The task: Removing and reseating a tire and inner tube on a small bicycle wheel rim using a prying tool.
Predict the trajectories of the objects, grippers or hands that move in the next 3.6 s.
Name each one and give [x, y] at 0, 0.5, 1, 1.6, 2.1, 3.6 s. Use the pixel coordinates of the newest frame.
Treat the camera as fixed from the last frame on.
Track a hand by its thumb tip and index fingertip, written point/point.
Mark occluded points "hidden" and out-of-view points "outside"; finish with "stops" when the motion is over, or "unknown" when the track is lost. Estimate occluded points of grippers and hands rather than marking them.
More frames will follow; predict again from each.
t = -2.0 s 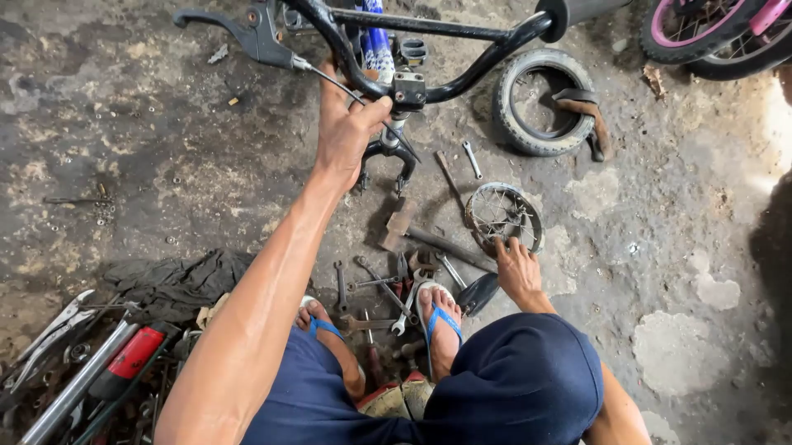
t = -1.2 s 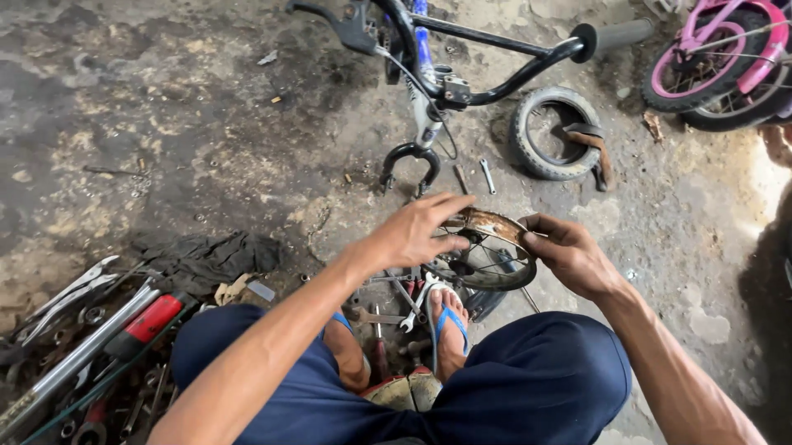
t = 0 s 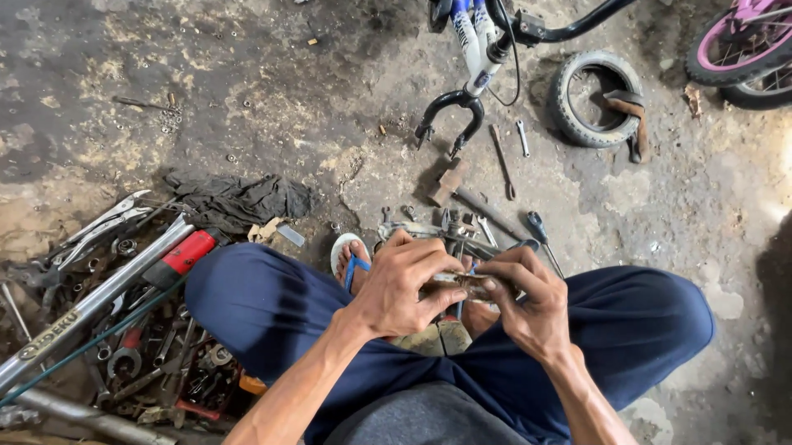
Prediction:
small rusty spoked wheel rim: [460, 282] [448, 283] [451, 276] [444, 295] [465, 271] [486, 255]
left hand: [468, 293]/[464, 274] [468, 302]/[453, 270] [444, 249]/[434, 233] [436, 230]/[425, 249] [408, 200]/[449, 214] [484, 248]/[482, 224]
right hand: [483, 278]/[475, 267] [468, 271]/[462, 274] [510, 225]/[493, 224] [511, 249]/[492, 269] [531, 241]/[499, 269] [497, 258]/[493, 251]

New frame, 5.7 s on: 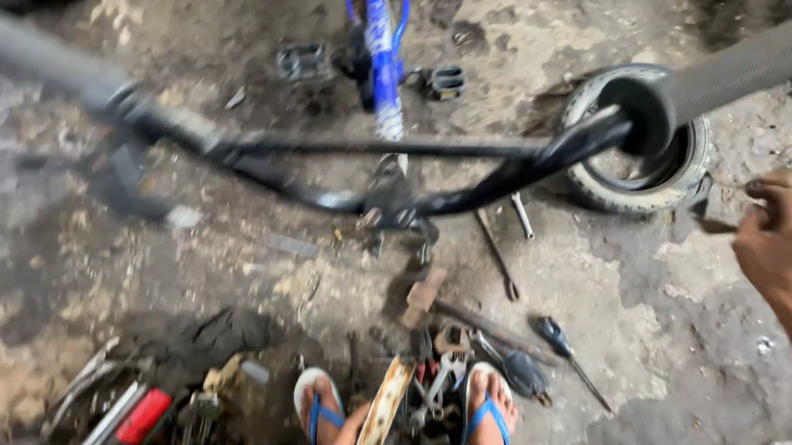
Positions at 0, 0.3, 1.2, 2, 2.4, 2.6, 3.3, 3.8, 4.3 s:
small rusty spoked wheel rim: [389, 402] [363, 406] [334, 404] [357, 429] outside outside outside outside [291, 443]
brown rubber rim strip: [720, 208] [657, 339] outside [391, 444] outside outside outside [401, 436] [415, 434]
left hand: outside/[376, 402] outside/[350, 403] [324, 419]/[331, 401] outside/[340, 408] outside/[347, 433] outside outside/[298, 435] outside/[280, 414] outside/[261, 419]
right hand: [759, 215]/[754, 184] [705, 386]/[692, 339] outside [389, 426]/[388, 405] [381, 410]/[377, 407] [372, 419]/[364, 425] [430, 389]/[433, 377] [426, 400]/[424, 381] [422, 396]/[434, 387]

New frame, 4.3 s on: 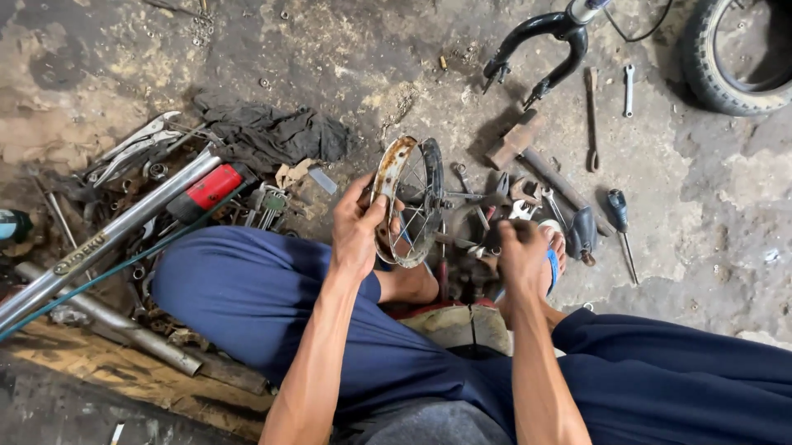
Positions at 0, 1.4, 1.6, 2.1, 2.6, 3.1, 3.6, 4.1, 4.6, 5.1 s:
small rusty spoked wheel rim: [408, 201] [458, 226] [462, 236] [471, 204] [474, 204] [469, 207] [463, 208] stops
brown rubber rim strip: [480, 257] [480, 286] [483, 276] [489, 267] [462, 227] [467, 229] [464, 216] stops
left hand: [385, 201]/[382, 174] [392, 228]/[399, 220] [395, 238]/[396, 233] [449, 228]/[456, 200] [455, 219]/[464, 214] [450, 227]/[436, 230] [443, 219]/[425, 222] [441, 218]/[419, 220] stops
right hand: [497, 226]/[505, 226] [509, 249]/[503, 254] [517, 240]/[526, 257] [512, 252]/[509, 258] [471, 239]/[463, 227] [481, 232]/[481, 223] [481, 212]/[487, 203] stops

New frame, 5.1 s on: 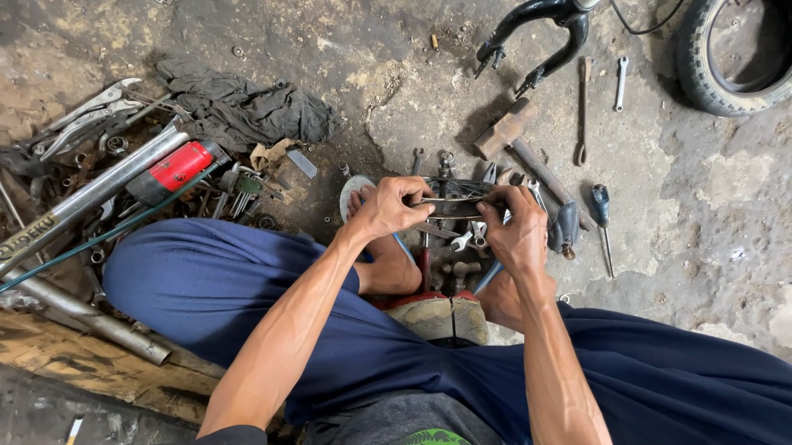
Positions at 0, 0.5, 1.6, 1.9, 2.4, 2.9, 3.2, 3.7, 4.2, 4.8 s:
small rusty spoked wheel rim: [454, 201] [452, 204] [468, 211] [467, 249] [457, 277] [455, 266] [446, 275] [446, 248] [444, 247] [432, 220]
brown rubber rim strip: [454, 209] [451, 209] [476, 181] [472, 197] [455, 214] [447, 326] [438, 332] [416, 304] [407, 294] [414, 242]
left hand: [431, 210]/[410, 212] [426, 208]/[452, 182] [449, 197]/[461, 191] [433, 227]/[451, 213] [410, 251]/[440, 234] [389, 197]/[416, 178] [391, 190]/[420, 194] [384, 163]/[403, 168] [401, 180]/[397, 184] [402, 154]/[408, 155]
right hand: [476, 205]/[488, 200] [473, 205]/[479, 193] [497, 211]/[512, 161] [544, 199]/[541, 178] [551, 244]/[539, 215] [548, 292]/[543, 283] [525, 319]/[508, 295] [470, 375]/[465, 376] [414, 374]/[400, 339] [453, 326]/[456, 282]

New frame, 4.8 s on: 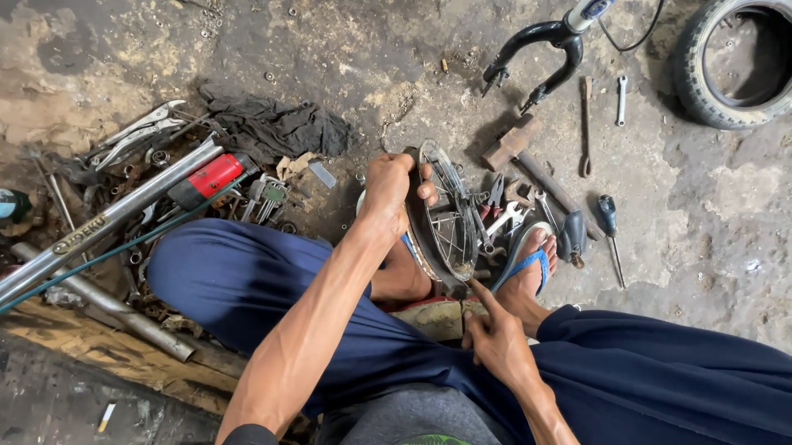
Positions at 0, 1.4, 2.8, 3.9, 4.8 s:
small rusty spoked wheel rim: [443, 219] [451, 160] [401, 172] [322, 164] [381, 132]
small worn gray bicycle tire: [740, 59] [740, 59] [525, 171] [428, 4] [419, 101]
brown rubber rim strip: [427, 241] [455, 136] [398, 149] [308, 143] [365, 104]
left hand: [415, 160]/[421, 159] [446, 177]/[453, 152] [402, 184]/[401, 159] [319, 158]/[317, 150] [368, 120]/[369, 106]
right hand: [466, 322]/[468, 282] [604, 146]/[601, 140] [551, 151]/[551, 173] [450, 91]/[456, 102] [437, 84]/[440, 116]

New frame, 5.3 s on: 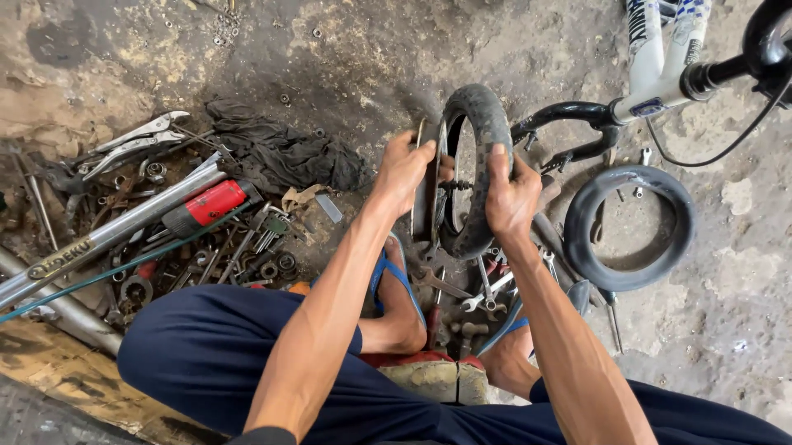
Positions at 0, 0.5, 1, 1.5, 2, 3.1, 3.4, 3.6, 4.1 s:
small rusty spoked wheel rim: [429, 185] [443, 178] [444, 187] [446, 168] [422, 175] [458, 178] [458, 175] [459, 170] [472, 172]
small worn gray bicycle tire: [475, 171] [496, 168] [499, 159] [499, 159] [490, 166] [488, 164] [483, 170] [483, 171] [493, 177]
brown rubber rim strip: [424, 185] [440, 140] [433, 211] [445, 147] [415, 153] hidden hidden hidden hidden
left hand: [433, 145]/[434, 134] [448, 152]/[438, 124] [454, 129]/[457, 144] [467, 171]/[442, 133] [427, 167]/[414, 126] [465, 143]/[453, 112] [470, 147]/[459, 113] [481, 156]/[472, 122] [482, 170]/[472, 136]
right hand: [496, 147]/[488, 180] [524, 145]/[510, 183] [505, 138]/[497, 175] [503, 142]/[493, 177] [501, 144]/[493, 178] [496, 145]/[485, 179] [496, 155]/[484, 186] [493, 168]/[481, 187] [506, 187]/[487, 212]

